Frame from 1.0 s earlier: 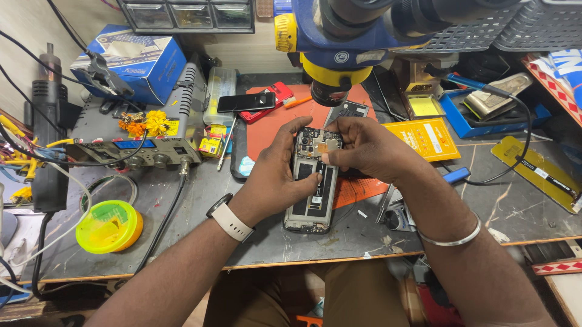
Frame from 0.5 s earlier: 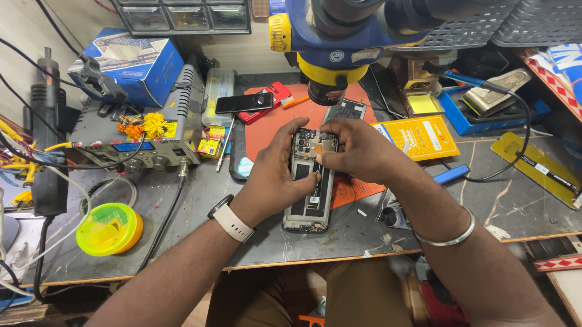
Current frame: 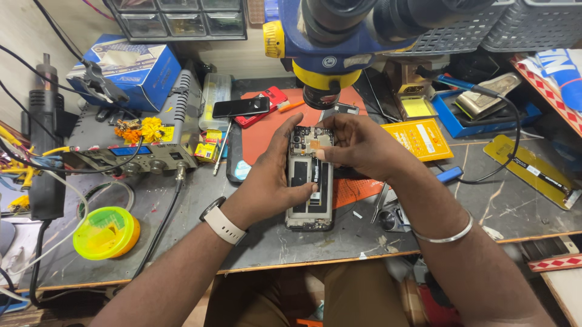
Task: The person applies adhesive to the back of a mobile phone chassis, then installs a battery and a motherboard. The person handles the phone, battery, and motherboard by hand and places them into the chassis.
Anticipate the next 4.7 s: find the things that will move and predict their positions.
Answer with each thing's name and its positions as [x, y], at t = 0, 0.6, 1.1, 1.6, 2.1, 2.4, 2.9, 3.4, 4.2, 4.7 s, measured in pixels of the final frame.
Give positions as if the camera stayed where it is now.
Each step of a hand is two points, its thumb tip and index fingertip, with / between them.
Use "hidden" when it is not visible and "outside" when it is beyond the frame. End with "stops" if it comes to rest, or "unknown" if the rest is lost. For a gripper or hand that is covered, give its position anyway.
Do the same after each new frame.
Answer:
opened phone chassis with motherboard: [311, 178] [297, 174] [297, 175] [283, 168] [280, 165] [281, 165] [267, 150] [268, 149] [268, 148] [282, 157]
left hand: [312, 189]/[299, 115] [303, 166]/[283, 111] [303, 161]/[291, 124] [288, 153]/[286, 111] [283, 148]/[277, 108] [283, 148]/[277, 108] [266, 135]/[249, 96] [265, 135]/[247, 96] [264, 133]/[244, 94] [282, 145]/[272, 100]
right hand: [320, 156]/[313, 134] [313, 161]/[305, 132] [309, 160]/[305, 142] [323, 178]/[320, 147] [323, 177]/[320, 170] [311, 176]/[309, 165] [306, 168]/[317, 170] [301, 177]/[297, 157] [303, 176]/[294, 153] [307, 153]/[307, 133]

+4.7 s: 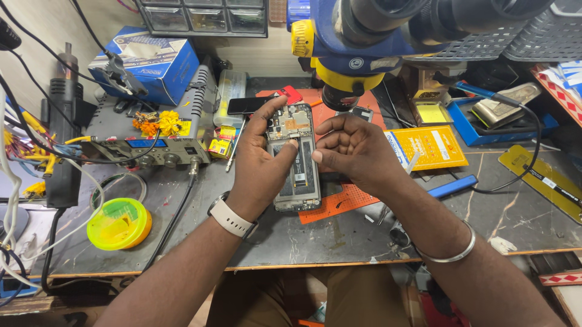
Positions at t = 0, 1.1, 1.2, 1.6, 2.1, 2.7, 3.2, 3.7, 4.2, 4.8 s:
opened phone chassis with motherboard: [293, 157] [301, 163] [300, 162] [301, 163] [304, 162] [306, 163] [307, 165] [306, 166] [302, 169] [272, 148]
left hand: [294, 145]/[286, 100] [302, 153]/[302, 105] [302, 153]/[301, 105] [303, 152]/[302, 104] [305, 154]/[308, 107] [307, 158]/[312, 113] [309, 162]/[315, 116] [307, 157]/[311, 111] [305, 155]/[301, 106] [273, 133]/[256, 93]
right hand: [319, 155]/[320, 134] [327, 145]/[331, 129] [325, 143]/[332, 129] [327, 143]/[329, 132] [332, 142]/[333, 131] [336, 144]/[337, 133] [337, 144]/[337, 132] [331, 146]/[332, 134] [321, 152]/[322, 138] [363, 119]/[373, 121]

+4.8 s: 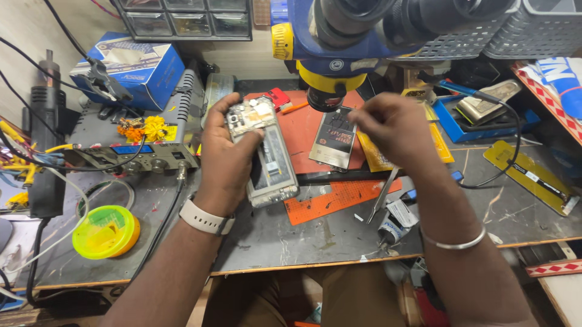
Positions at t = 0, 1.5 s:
opened phone chassis with motherboard: [262, 150] [314, 162]
left hand: [262, 134]/[244, 96] [310, 156]/[289, 111]
right hand: [351, 118]/[362, 120] [331, 167]/[324, 125]

